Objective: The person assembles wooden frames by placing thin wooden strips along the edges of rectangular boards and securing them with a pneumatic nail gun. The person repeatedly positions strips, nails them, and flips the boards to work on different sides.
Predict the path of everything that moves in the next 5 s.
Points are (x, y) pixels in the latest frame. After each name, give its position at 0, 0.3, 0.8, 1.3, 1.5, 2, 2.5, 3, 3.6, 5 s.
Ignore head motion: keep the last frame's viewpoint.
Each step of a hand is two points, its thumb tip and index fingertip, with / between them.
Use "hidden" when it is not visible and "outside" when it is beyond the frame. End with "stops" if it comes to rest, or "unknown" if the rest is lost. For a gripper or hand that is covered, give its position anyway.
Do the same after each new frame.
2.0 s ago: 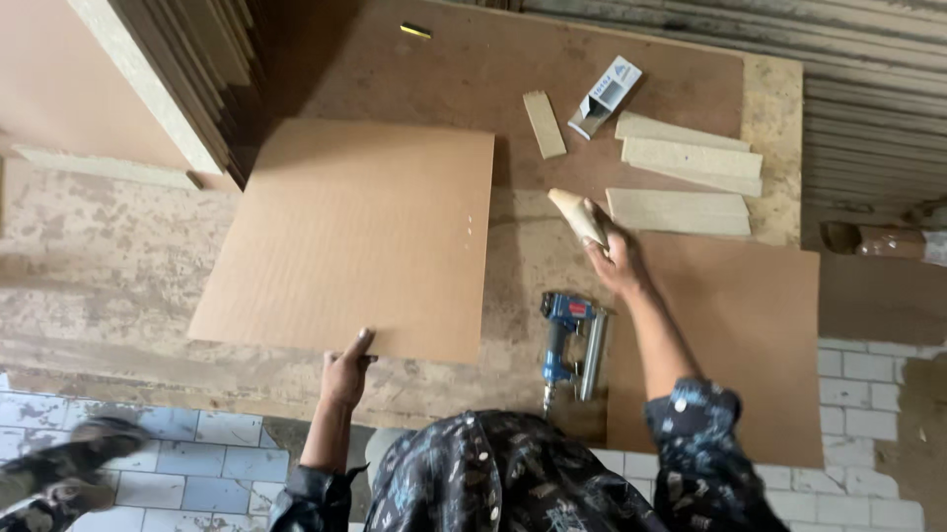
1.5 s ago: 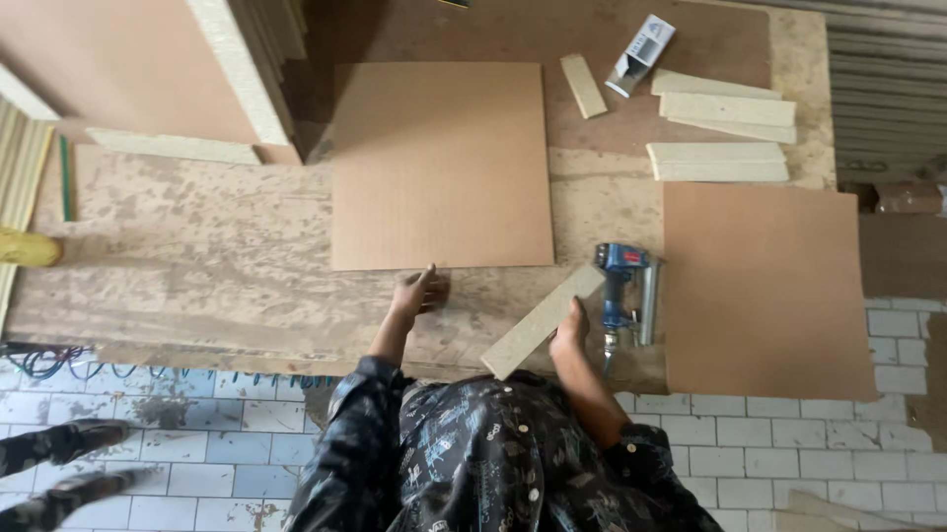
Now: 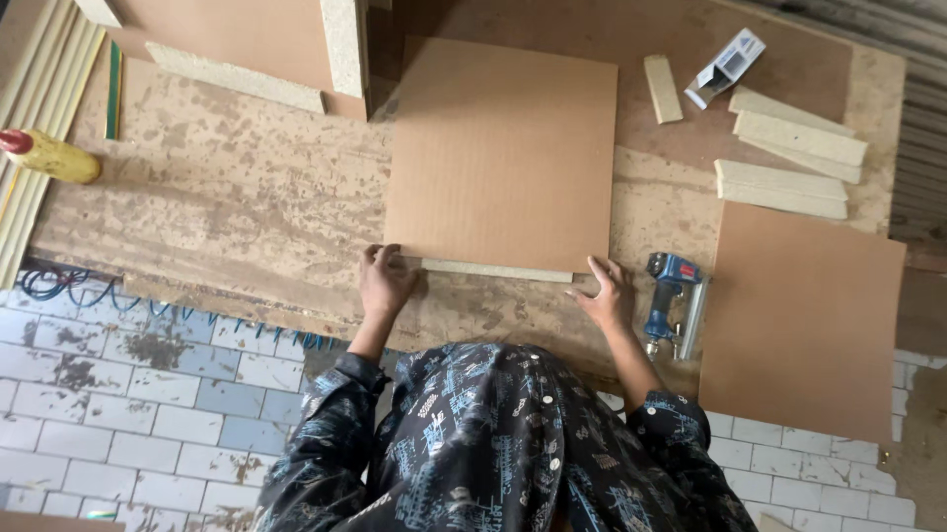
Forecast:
square brown board: (503, 154) (508, 157) (511, 156) (507, 156) (507, 156) (507, 156) (507, 156) (507, 156) (502, 170) (486, 165)
blue pneumatic nail gun: (672, 296) (672, 296) (672, 296) (672, 296) (672, 296) (572, 288) (547, 281) (574, 279) (663, 295) (663, 295)
pale wooden strip: (780, 179) (780, 179) (780, 179) (780, 179) (780, 179) (780, 179) (780, 179) (780, 179) (780, 179) (697, 250)
left hand: (418, 270)/(395, 247) (426, 274)/(399, 247) (434, 268)/(407, 254) (439, 268)/(423, 247) (472, 276)/(468, 249) (480, 278)/(474, 254) (482, 276)/(475, 258) (476, 273)/(463, 251) (423, 224)/(423, 241) (513, 280)/(512, 291)
right hand: (571, 289)/(592, 256) (570, 280)/(591, 259) (575, 279)/(597, 262) (589, 283)/(624, 262) (636, 301)/(683, 285) (560, 308)/(567, 301) (543, 300)/(559, 289) (570, 303)/(586, 284) (564, 315)/(577, 297) (683, 258)/(688, 232)

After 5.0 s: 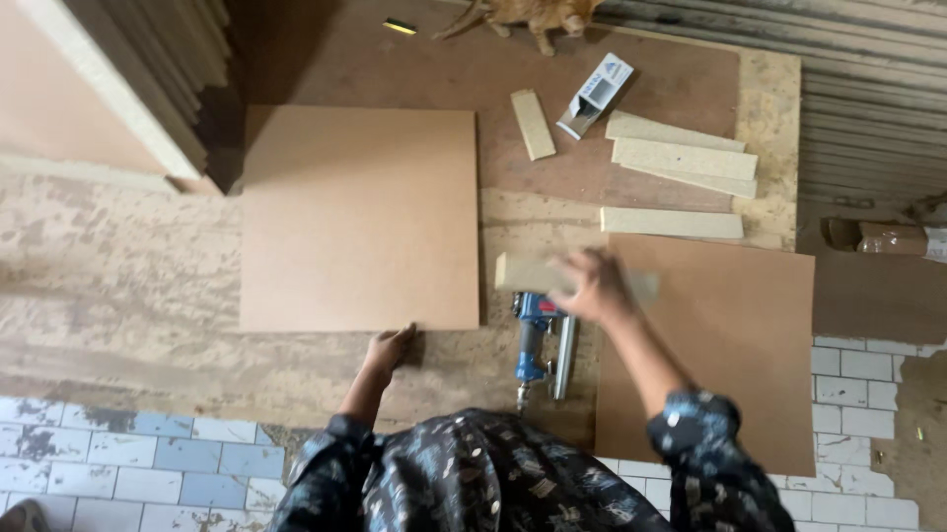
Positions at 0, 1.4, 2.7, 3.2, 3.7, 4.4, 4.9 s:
square brown board: (361, 217) (378, 206) (387, 249) (386, 248) (388, 249) (387, 249) (383, 236)
blue pneumatic nail gun: (539, 337) (539, 337) (539, 337) (539, 337) (539, 337) (539, 337) (526, 317)
pale wooden strip: (574, 278) (401, 340) hidden hidden hidden hidden hidden
left hand: (410, 327)/(413, 337) (287, 305)/(272, 290) (302, 368)/(287, 356) (301, 367)/(282, 356) (303, 369)/(281, 355) (301, 369)/(279, 354) (318, 366)/(302, 341)
right hand: (555, 290)/(553, 264) (481, 316)/(482, 285) (462, 369)/(482, 353) (458, 372)/(483, 353) (458, 369)/(482, 354) (453, 370)/(490, 349) (520, 343)/(546, 320)

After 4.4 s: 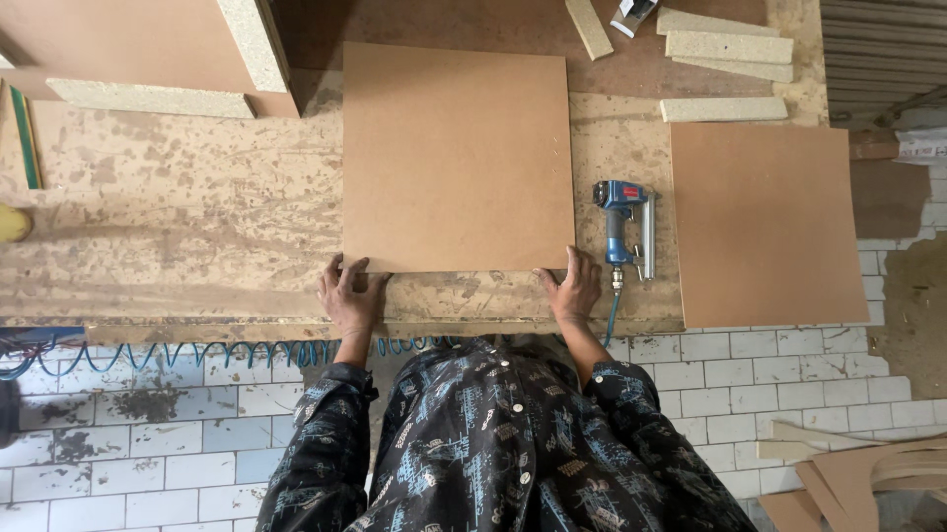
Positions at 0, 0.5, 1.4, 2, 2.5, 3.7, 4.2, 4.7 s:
square brown board: (459, 158) (450, 146) (450, 146) (450, 146) (449, 166) (440, 156) (457, 126) (447, 131)
blue pneumatic nail gun: (623, 220) (611, 210) (474, 259) (522, 252) (622, 234) (629, 238) stops
pale wooden strip: (724, 109) (724, 109) (724, 109) (724, 109) (724, 109) (722, 122) (736, 136) (566, 269)
left hand: (387, 277)/(365, 263) (405, 273)/(382, 251) (430, 269)/(416, 237) (432, 267)/(420, 235) (356, 224)/(339, 224) (494, 275)/(500, 291) (468, 238)/(472, 240) (465, 229)/(480, 246)
right hand: (534, 271)/(572, 246) (593, 244)/(621, 217) (477, 282)/(483, 274) (525, 274)/(534, 260) (589, 259)/(611, 242) (699, 151)/(698, 112) (711, 146)/(710, 132) (540, 280)/(537, 257)

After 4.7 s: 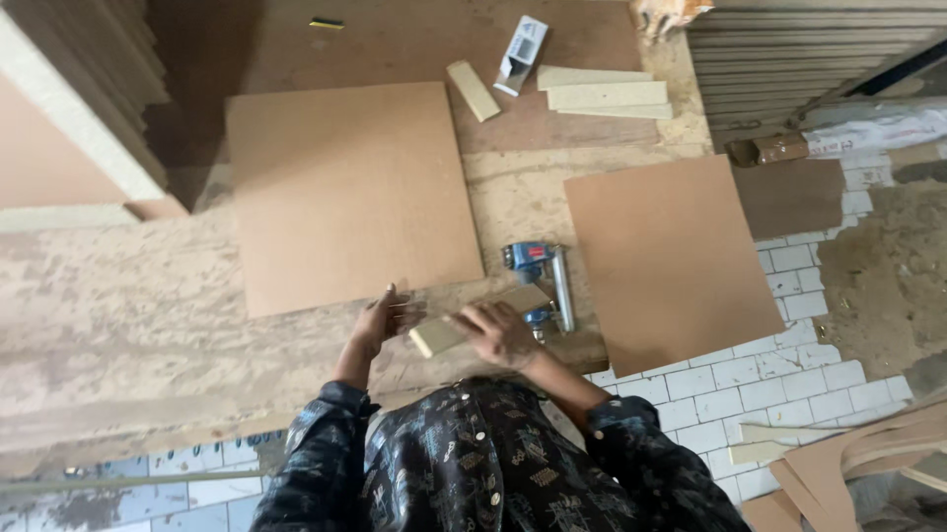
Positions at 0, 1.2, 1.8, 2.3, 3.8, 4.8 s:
square brown board: (352, 195) (357, 184) (366, 180) (362, 185) (374, 182) (380, 181)
pale wooden strip: (476, 321) (363, 308) (363, 308) (371, 304) (378, 299) hidden
left hand: (388, 287)/(408, 299) (320, 322)/(297, 304) (323, 318)/(286, 287) (305, 319)/(282, 302) (312, 311)/(284, 299) (316, 312)/(287, 300)
right hand: (459, 332)/(450, 311) (462, 307)/(484, 269) (473, 297)/(495, 257) (466, 291)/(491, 261) (472, 282)/(493, 260) (475, 281)/(495, 262)

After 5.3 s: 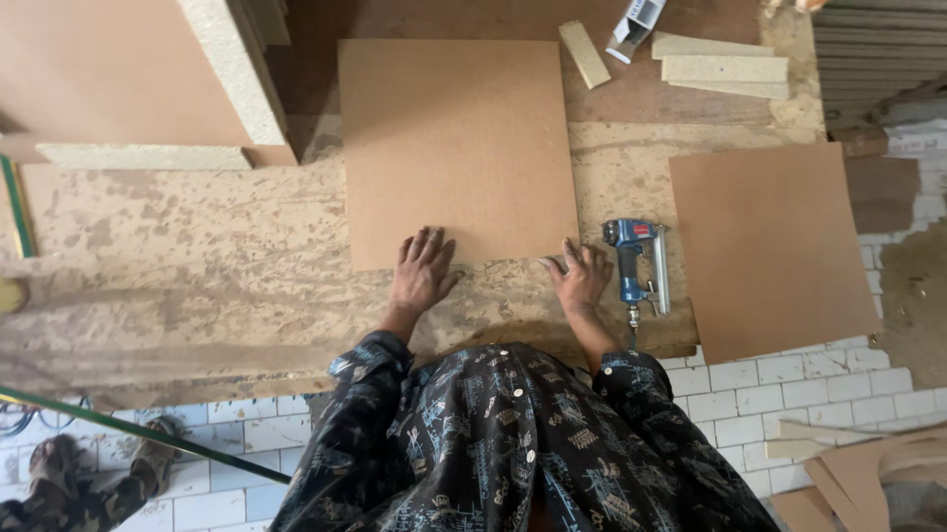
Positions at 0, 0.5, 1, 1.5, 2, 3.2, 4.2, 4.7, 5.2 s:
square brown board: (459, 151) (459, 151) (459, 151) (459, 151) (459, 151) (459, 227) outside (99, 101) (99, 101)
square brown board: (774, 248) (774, 248) (774, 248) (774, 248) (774, 248) (774, 248) (774, 248) (774, 248) (778, 285)
blue pneumatic nail gun: (635, 259) (630, 248) (474, 248) (497, 243) (506, 236) (597, 257) stops
left hand: (456, 274)/(444, 239) (458, 262)/(448, 233) (450, 257)/(430, 217) (439, 252)/(419, 211) (436, 253)/(420, 211) (427, 320)/(433, 321) outside (329, 172)/(275, 129) (503, 297)/(485, 257)
right hand: (540, 262)/(565, 242) (612, 272)/(645, 245) (483, 270)/(488, 257) (498, 265)/(506, 252) (514, 256)/(523, 242) (595, 295)/(584, 278) (399, 314)/(393, 304) (656, 362)/(664, 375) (748, 344)/(754, 342)

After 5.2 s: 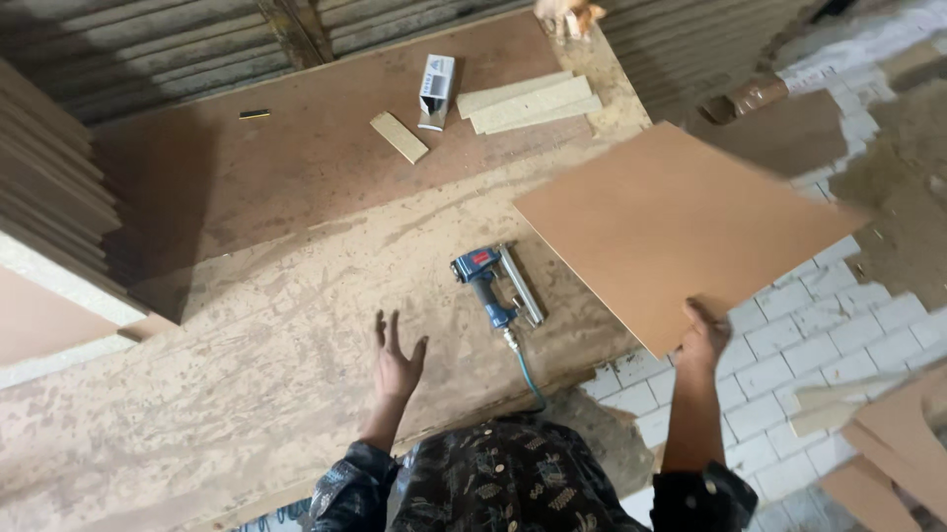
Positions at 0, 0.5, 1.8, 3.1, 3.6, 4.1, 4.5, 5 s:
square brown board: (681, 229) (366, 186) (386, 293) (366, 268) (352, 265) (350, 283) (344, 286) (353, 281)
pale wooden strip: (531, 105) (531, 105) (577, 85) (453, 380) (409, 372) stops
left hand: (427, 336)/(394, 306) (455, 298)/(442, 291) (443, 369)/(451, 378) (358, 404)/(361, 404) (313, 399)/(281, 394) (327, 416)/(305, 410) (349, 420)/(309, 420) (347, 413)/(320, 418)
right hand: (682, 297)/(688, 293) (513, 310)/(515, 288) (571, 124)/(564, 67) (453, 399)/(439, 366) (493, 322)/(497, 287) (494, 325)/(486, 300) (481, 339)/(486, 313) (487, 337)/(496, 318)

